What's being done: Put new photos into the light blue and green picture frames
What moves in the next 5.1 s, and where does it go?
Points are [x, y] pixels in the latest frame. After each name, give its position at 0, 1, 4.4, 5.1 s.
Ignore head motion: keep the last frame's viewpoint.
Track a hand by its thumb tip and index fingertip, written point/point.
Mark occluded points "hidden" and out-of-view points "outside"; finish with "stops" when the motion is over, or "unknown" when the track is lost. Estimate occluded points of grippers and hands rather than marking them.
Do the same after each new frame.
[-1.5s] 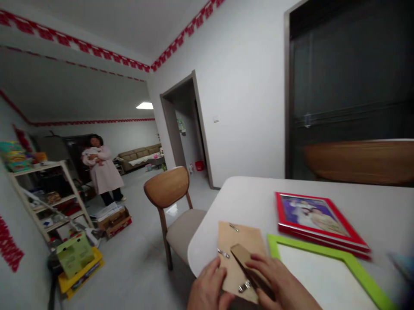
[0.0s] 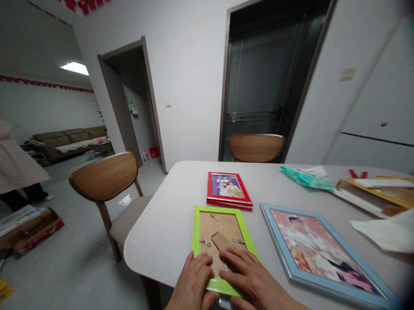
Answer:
green picture frame: [223, 245] [225, 247] [208, 228] [338, 244]
brown backing board with stand: [223, 243] [225, 241] [193, 223] hidden
left hand: [216, 296]/[218, 281] [218, 298]/[217, 283] [195, 253]/[196, 231] [317, 284]/[290, 240]
right hand: [237, 307]/[221, 280] [208, 243]/[206, 251] [228, 234]/[223, 233] [346, 241]/[328, 235]

